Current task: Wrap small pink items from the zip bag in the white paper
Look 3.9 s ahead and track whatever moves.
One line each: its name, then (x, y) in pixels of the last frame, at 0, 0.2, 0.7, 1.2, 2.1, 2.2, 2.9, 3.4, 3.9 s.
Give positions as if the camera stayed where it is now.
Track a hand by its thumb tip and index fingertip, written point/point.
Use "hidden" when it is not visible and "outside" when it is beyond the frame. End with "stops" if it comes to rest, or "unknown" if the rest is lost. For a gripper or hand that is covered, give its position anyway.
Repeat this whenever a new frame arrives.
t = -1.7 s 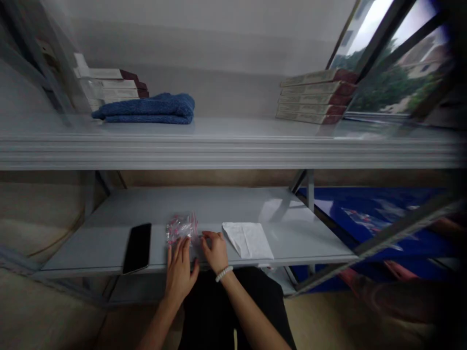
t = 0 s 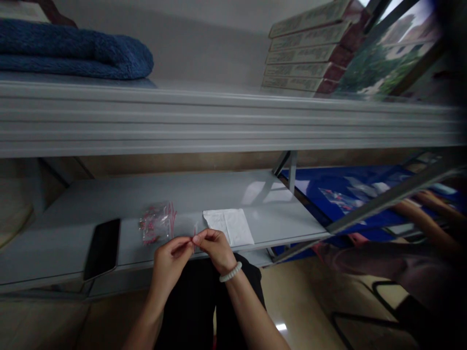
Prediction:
small clear zip bag: (193, 236) (191, 239) (190, 241) (193, 242) (200, 233) (203, 235) (205, 232) stops
left hand: (193, 244)/(195, 242) (192, 244)/(192, 250) (189, 246)/(190, 254) (187, 245)/(186, 256) (204, 243)/(205, 225) (207, 244)/(208, 222) (212, 237)/(214, 222) (216, 243)/(217, 223) (214, 237)/(216, 221)
right hand: (193, 239)/(195, 242) (190, 239)/(193, 243) (191, 243)/(192, 249) (198, 243)/(205, 241) (209, 233)/(206, 233) (210, 232)/(207, 233) (212, 234)/(207, 234) (210, 237)/(206, 229) (215, 229)/(211, 229)

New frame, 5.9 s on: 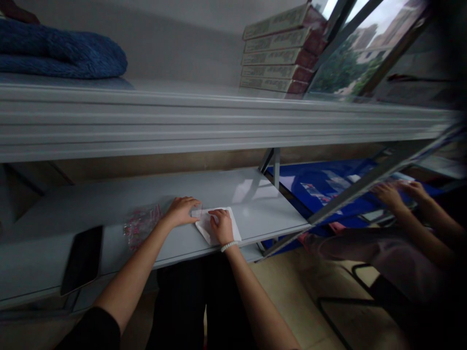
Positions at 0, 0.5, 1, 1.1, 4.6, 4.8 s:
left hand: (197, 218)/(201, 207) (198, 220)/(202, 210) (199, 221)/(203, 212) (199, 222)/(203, 212) (198, 217)/(204, 205) (192, 213)/(195, 199)

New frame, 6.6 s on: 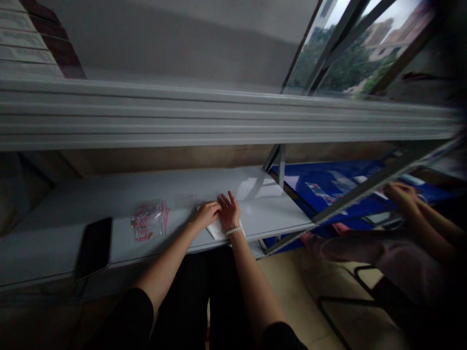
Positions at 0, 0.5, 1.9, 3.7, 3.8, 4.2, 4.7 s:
small clear zip bag: (186, 201) (186, 201) (186, 201) (193, 198) (193, 198) (187, 191) (180, 209)
left hand: (218, 213)/(223, 214) (218, 214)/(220, 215) (206, 229)/(209, 221) (195, 196)/(194, 191) unknown
right hand: (233, 197)/(229, 191) (235, 197)/(229, 192) (219, 209)/(214, 208) (194, 201)/(196, 201) (195, 201)/(196, 201) (191, 191)/(192, 188) (185, 208)/(184, 210)

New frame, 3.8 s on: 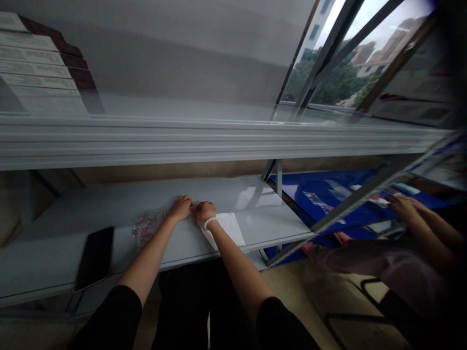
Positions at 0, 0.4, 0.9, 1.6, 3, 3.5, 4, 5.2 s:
small clear zip bag: (193, 207) (188, 201) (181, 218) (186, 231) (189, 210) (187, 211) (182, 214) (186, 220)
right hand: (195, 211)/(196, 210) (191, 200)/(192, 198) (186, 217)/(185, 220) (188, 229)/(188, 233) (205, 215)/(203, 218) (199, 204)/(196, 206) (194, 209)/(196, 215) (178, 244)/(176, 245)

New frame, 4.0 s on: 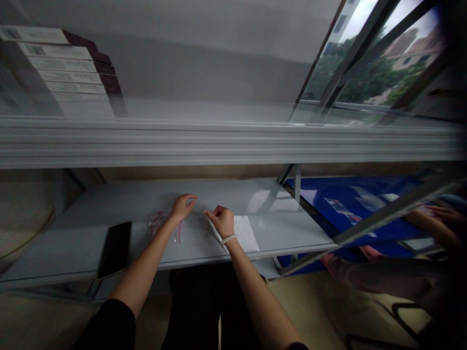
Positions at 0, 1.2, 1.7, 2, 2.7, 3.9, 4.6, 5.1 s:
small clear zip bag: hidden (183, 245) (200, 254) (205, 263) (207, 259) (214, 265) (216, 261) (202, 249)
left hand: (196, 201)/(197, 199) (181, 256)/(182, 250) (205, 255)/(201, 267) (206, 259)/(204, 272) (205, 267)/(204, 276) (218, 268)/(220, 248) (218, 266)/(224, 241) (207, 255)/(203, 236)
right hand: (207, 211)/(210, 217) (191, 245)/(189, 246) (203, 259)/(204, 262) (204, 268)/(208, 269) (212, 270)/(207, 270) (224, 260)/(227, 262) (232, 269)/(213, 265) (236, 244)/(225, 236)

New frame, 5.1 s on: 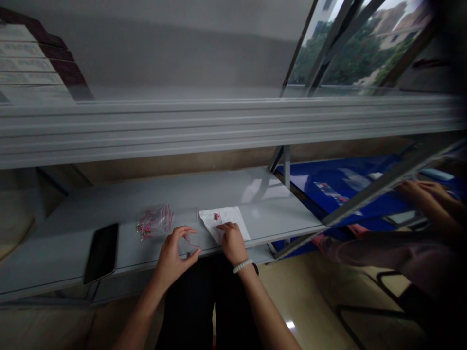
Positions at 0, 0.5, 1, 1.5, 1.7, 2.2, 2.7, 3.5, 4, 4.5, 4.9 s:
small clear zip bag: (190, 243) (199, 222) (209, 221) (208, 216) (207, 216) (206, 215) hidden hidden (198, 215) (193, 214) (162, 236)
left hand: (196, 249)/(190, 230) (204, 224)/(205, 210) (210, 224)/(211, 213) (209, 223)/(210, 213) (208, 223)/(210, 213) (207, 224)/(208, 214) (206, 224)/(209, 214) (205, 222)/(208, 213) (199, 222)/(203, 207) (195, 220)/(200, 203) (157, 239)/(161, 230)
right hand: (226, 235)/(215, 228) (214, 238)/(204, 235) (227, 223)/(217, 217) (222, 200)/(214, 197) (221, 202)/(212, 197) (216, 205)/(207, 199) unknown

